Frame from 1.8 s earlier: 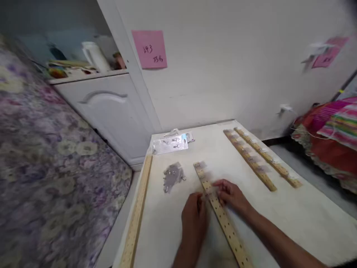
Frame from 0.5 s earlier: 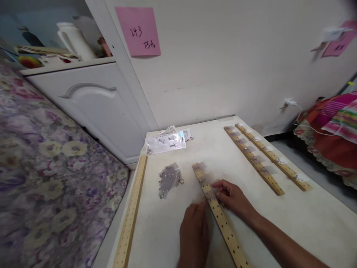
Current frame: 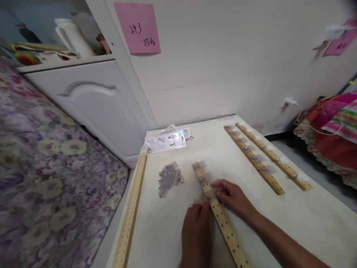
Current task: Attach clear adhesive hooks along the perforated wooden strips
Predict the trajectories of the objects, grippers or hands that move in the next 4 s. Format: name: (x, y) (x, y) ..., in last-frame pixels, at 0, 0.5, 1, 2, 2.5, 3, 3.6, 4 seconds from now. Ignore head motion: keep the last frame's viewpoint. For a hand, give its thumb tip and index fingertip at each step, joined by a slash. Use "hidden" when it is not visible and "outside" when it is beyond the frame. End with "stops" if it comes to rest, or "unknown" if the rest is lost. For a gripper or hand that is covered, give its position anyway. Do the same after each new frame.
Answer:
clear adhesive hook: hidden hidden hidden hidden hidden hidden (163, 192) (165, 202)
clear adhesive hook: hidden hidden hidden hidden hidden hidden (164, 189) (167, 198)
left hand: (207, 215)/(209, 202) (206, 215)/(210, 203) (204, 219)/(210, 202) (205, 218)/(210, 203) (205, 218)/(210, 203) (205, 221)/(211, 206) (161, 200)/(161, 200) (163, 210)/(165, 214)
right hand: (217, 194)/(212, 188) (217, 193)/(213, 188) (217, 193)/(213, 188) (214, 193)/(213, 188) (214, 194)/(214, 188) (219, 189)/(217, 184) (222, 189)/(219, 186) (224, 190)/(220, 186)

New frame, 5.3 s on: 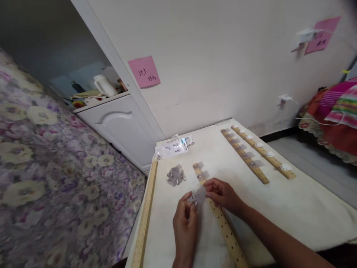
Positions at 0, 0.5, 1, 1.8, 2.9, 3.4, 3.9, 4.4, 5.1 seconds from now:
clear adhesive hook: (195, 199) (196, 203) (181, 207) (203, 205) (217, 221) (221, 212) (214, 203) stops
clear adhesive hook: (200, 194) (202, 197) (187, 216) stops
left hand: (194, 206)/(194, 212) (193, 207)/(192, 215) (177, 214)/(177, 220) (202, 214)/(203, 218) (214, 221)/(213, 226) (211, 219)/(216, 215) (206, 218)/(205, 207) (211, 209)/(211, 205) (210, 210)/(211, 205)
right hand: (207, 195)/(205, 188) (208, 195)/(206, 190) (204, 205)/(196, 205) (205, 199)/(208, 205) (222, 214)/(222, 212) (226, 206)/(222, 200) (219, 199)/(219, 194) (220, 201)/(218, 194) (222, 202)/(219, 195)

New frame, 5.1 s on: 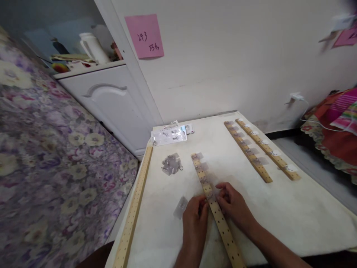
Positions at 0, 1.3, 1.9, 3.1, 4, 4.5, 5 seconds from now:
left hand: (206, 204)/(208, 199) (207, 220)/(211, 204) (207, 221)/(212, 204) (206, 222)/(212, 206) (206, 220)/(212, 207) (208, 222)/(213, 207) (178, 213)/(176, 205)
right hand: (219, 197)/(217, 189) (220, 197)/(217, 189) (220, 197)/(218, 189) (220, 197)/(217, 190) (215, 196)/(215, 188) (216, 195)/(216, 187) (235, 198)/(232, 190)

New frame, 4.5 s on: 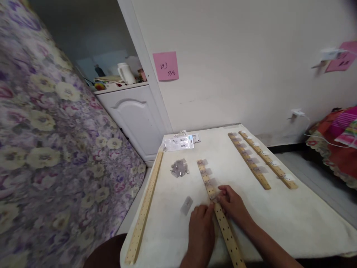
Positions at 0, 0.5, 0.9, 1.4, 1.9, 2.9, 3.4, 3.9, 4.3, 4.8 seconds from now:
clear adhesive hook: (187, 205) (186, 205) (192, 205) (224, 215) (226, 219) (228, 215) (223, 217) (221, 211) stops
left hand: (211, 218)/(216, 205) (185, 207)/(183, 200) (192, 209)/(192, 209) (226, 225)/(226, 226) (219, 222)/(224, 224) (224, 227)/(221, 213) (223, 225)/(219, 216) (218, 216)/(215, 211) (217, 232)/(222, 224) (219, 240)/(226, 223)
right hand: (219, 195)/(219, 189) (235, 197)/(234, 191) (235, 201)/(233, 198) (232, 215)/(229, 214) (231, 216)/(231, 224) (234, 209)/(230, 202) (232, 215)/(230, 208) (229, 210)/(227, 205) stops

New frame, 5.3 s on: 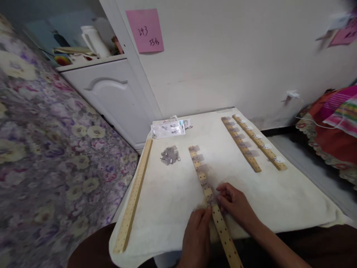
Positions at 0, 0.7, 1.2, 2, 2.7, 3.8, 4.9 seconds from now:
perforated wooden strip: (211, 200) (211, 200) (211, 200) (211, 200) (211, 200) (213, 201) (206, 189)
clear adhesive hook: (212, 199) (212, 199) (212, 199) (212, 199) (205, 179) stops
left hand: (208, 226)/(215, 209) (210, 222)/(215, 209) (208, 225)/(215, 211) (209, 225)/(215, 211) (203, 227)/(210, 215) (198, 228)/(206, 219) (198, 232)/(207, 220)
right hand: (219, 197)/(218, 192) (219, 197)/(218, 192) (221, 196)/(218, 191) (220, 202)/(213, 198) (228, 211)/(227, 212) (233, 263)/(230, 260) (219, 234)/(221, 232)

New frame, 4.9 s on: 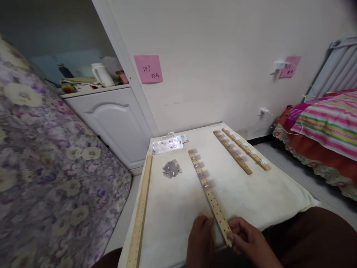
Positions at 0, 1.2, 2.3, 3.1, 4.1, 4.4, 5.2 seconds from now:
clear adhesive hook: hidden hidden (182, 186) (216, 202) (215, 199) stops
left hand: (209, 235)/(216, 222) (205, 226)/(210, 218) (184, 191)/(182, 192) (218, 206)/(218, 208) (211, 204)/(211, 205) (209, 201)/(212, 200) (210, 212)/(212, 199)
right hand: (228, 232)/(229, 232) (234, 210)/(232, 208) (234, 199)/(231, 199) (222, 207)/(219, 208) (223, 200)/(218, 193) stops

